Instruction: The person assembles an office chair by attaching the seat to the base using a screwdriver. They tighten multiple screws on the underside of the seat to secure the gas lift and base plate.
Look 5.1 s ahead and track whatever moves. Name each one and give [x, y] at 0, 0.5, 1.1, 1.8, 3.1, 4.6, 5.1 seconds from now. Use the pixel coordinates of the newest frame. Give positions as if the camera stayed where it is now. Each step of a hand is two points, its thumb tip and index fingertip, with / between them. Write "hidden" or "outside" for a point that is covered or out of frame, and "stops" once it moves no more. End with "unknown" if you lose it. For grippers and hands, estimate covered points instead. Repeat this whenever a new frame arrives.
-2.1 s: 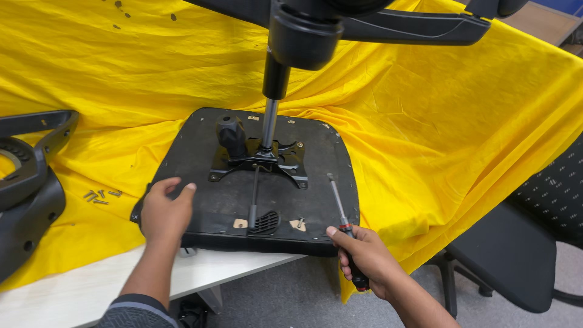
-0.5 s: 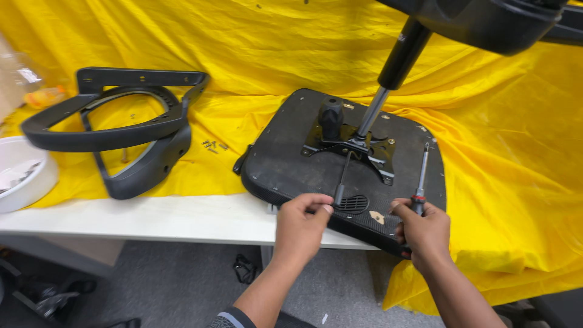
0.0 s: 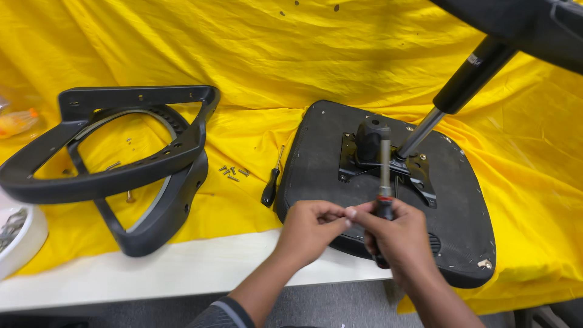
black office chair seat with gas lift and base: [387, 173] [387, 173] [355, 157] [363, 156] [371, 166] [382, 178] [364, 175]
red and black screwdriver: [384, 200] [342, 223] [417, 221] [427, 235] [389, 265] [383, 295] [400, 299]
left hand: [349, 222]/[346, 216] [212, 176]/[214, 161] [279, 205]/[270, 206] [292, 194]/[267, 194] [306, 191]/[285, 202] [297, 194]/[303, 207] [295, 144]/[305, 158]
right hand: [351, 211]/[358, 213] [313, 226]/[320, 227] [386, 220]/[401, 212] [395, 223]/[408, 234] [393, 239]/[394, 252] [378, 261]/[381, 276] [389, 269]/[395, 292]

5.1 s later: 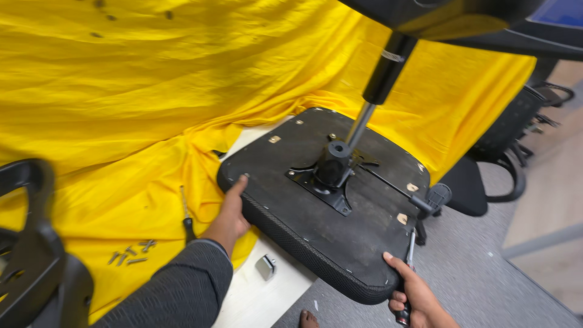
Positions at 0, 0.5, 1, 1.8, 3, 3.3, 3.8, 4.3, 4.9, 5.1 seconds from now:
black office chair seat with gas lift and base: [333, 182] [345, 184] [331, 185] [309, 174] [322, 180] stops
red and black screwdriver: [406, 278] [443, 276] [441, 233] [414, 199] [389, 238] [378, 215] [345, 193] [332, 193] [326, 185] [331, 189]
left hand: [244, 173]/[254, 182] [257, 165]/[250, 165] [242, 223]/[221, 215] [263, 253]/[233, 287] [299, 272]/[268, 231] [295, 259]/[285, 232] [301, 216]/[299, 212] stops
right hand: [387, 257]/[398, 273] [421, 259]/[417, 282] [421, 227]/[410, 240] [396, 190]/[391, 196] [399, 251]/[399, 236] [384, 214]/[392, 197] [349, 192]/[356, 177] [328, 198]/[332, 181] [323, 194]/[314, 171] [343, 188]/[329, 171]

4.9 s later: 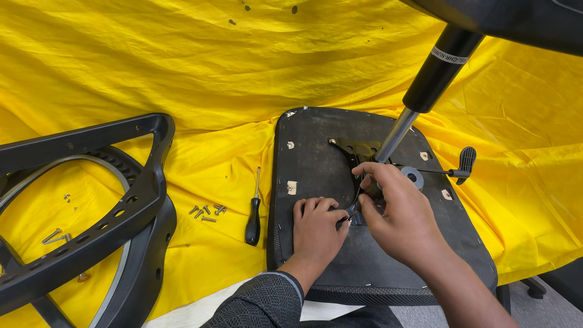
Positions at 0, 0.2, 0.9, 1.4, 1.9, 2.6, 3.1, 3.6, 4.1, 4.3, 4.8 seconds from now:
red and black screwdriver: [368, 192] [373, 199] [375, 193] [377, 198] [385, 194] [309, 156] [310, 156] [301, 155] [300, 159] [299, 155] [292, 149]
left hand: [347, 225]/[345, 219] [347, 224]/[346, 219] [347, 224]/[343, 218] [343, 224]/[341, 217] [346, 224]/[344, 219] [287, 187]/[286, 181] stops
right hand: [363, 201]/[359, 174] [390, 201]/[376, 178] [368, 189]/[395, 176] [388, 187]/[395, 171] [398, 191]/[405, 161] [327, 156]/[335, 134] [324, 154]/[327, 134] [306, 152]/[314, 137] [301, 140]/[308, 130] [309, 142]/[307, 116] [307, 138]/[300, 110]

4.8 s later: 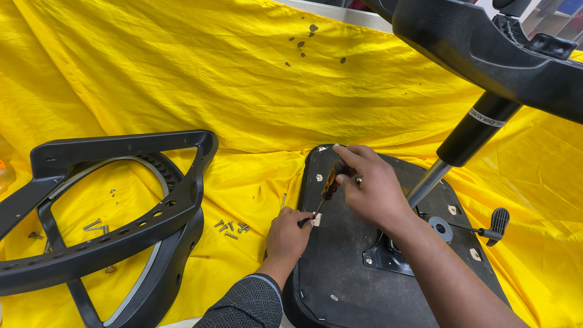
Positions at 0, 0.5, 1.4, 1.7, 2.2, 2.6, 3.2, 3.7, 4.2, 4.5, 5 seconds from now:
red and black screwdriver: [331, 188] [337, 189] [244, 255] [255, 256] [237, 257] stops
left hand: [311, 222]/[310, 215] [313, 220]/[311, 213] [256, 263]/[241, 246] [261, 273]/[248, 251] [298, 268]/[278, 252] [310, 278]/[273, 253] [314, 246]/[291, 220] [328, 194]/[319, 200] [332, 188]/[321, 193] [328, 197]/[319, 204] [318, 201]/[302, 209]
right hand: [340, 176]/[336, 150] [334, 175]/[350, 164] [322, 310]/[320, 259] outside/[326, 286] outside/[337, 295] outside/[347, 297] [392, 303]/[399, 286] outside [454, 327]/outside [473, 320]/[458, 322] outside

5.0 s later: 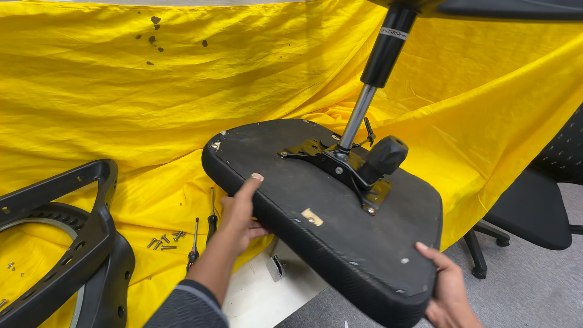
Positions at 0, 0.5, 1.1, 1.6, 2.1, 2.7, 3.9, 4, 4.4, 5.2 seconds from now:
black office chair seat with gas lift and base: [335, 187] [343, 185] [349, 183] [347, 180] [342, 177] [344, 176] [350, 185] [352, 185] [348, 189] [348, 189]
red and black screwdriver: [193, 255] [193, 255] [193, 255] [193, 255] [193, 255] [193, 255] [193, 255] [193, 255] [206, 266] [331, 254]
left hand: [257, 176]/[246, 193] [245, 138]/[247, 165] [247, 175]/[246, 182] [251, 195]/[251, 205] [253, 210]/[251, 222] [254, 205]/[249, 217] [260, 218]/[254, 230] [256, 232]/[243, 241] [211, 284]/[191, 281] [327, 234]/[335, 241]
right hand: [421, 247]/[405, 244] [447, 236]/[431, 244] [442, 222]/[435, 238] [419, 191]/[417, 207] [409, 186]/[415, 196] [428, 227]/[409, 248] [390, 236]/[379, 253] [391, 239]/[384, 257] [358, 292]/[367, 281] [350, 238]/[341, 217]

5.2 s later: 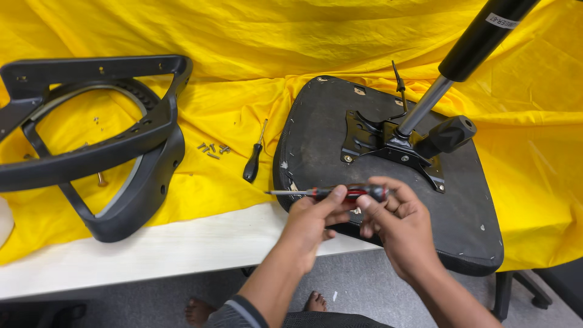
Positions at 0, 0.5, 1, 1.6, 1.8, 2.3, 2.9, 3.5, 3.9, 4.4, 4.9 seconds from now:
red and black screwdriver: [328, 193] [358, 184] [348, 187] [313, 152] [310, 149] [304, 150] [301, 151] [315, 151] [341, 156] [405, 178] [394, 175]
left hand: [341, 189]/[347, 200] [309, 197]/[309, 193] [297, 188]/[296, 182] [297, 193]/[294, 184] [296, 193]/[293, 185] [295, 196]/[292, 187] [294, 192]/[294, 183] [295, 194]/[295, 186] [297, 196]/[296, 185] [355, 210]/[354, 205] [353, 212]/[350, 205]
right hand: [362, 203]/[364, 182] [387, 186]/[384, 183] [373, 193]/[378, 184] [329, 148]/[348, 123] [327, 155]/[343, 127] [328, 147]/[329, 111] [317, 143]/[319, 106] [332, 143]/[335, 105] [357, 153]/[370, 124] [413, 173]/[436, 147] [398, 175]/[416, 145]

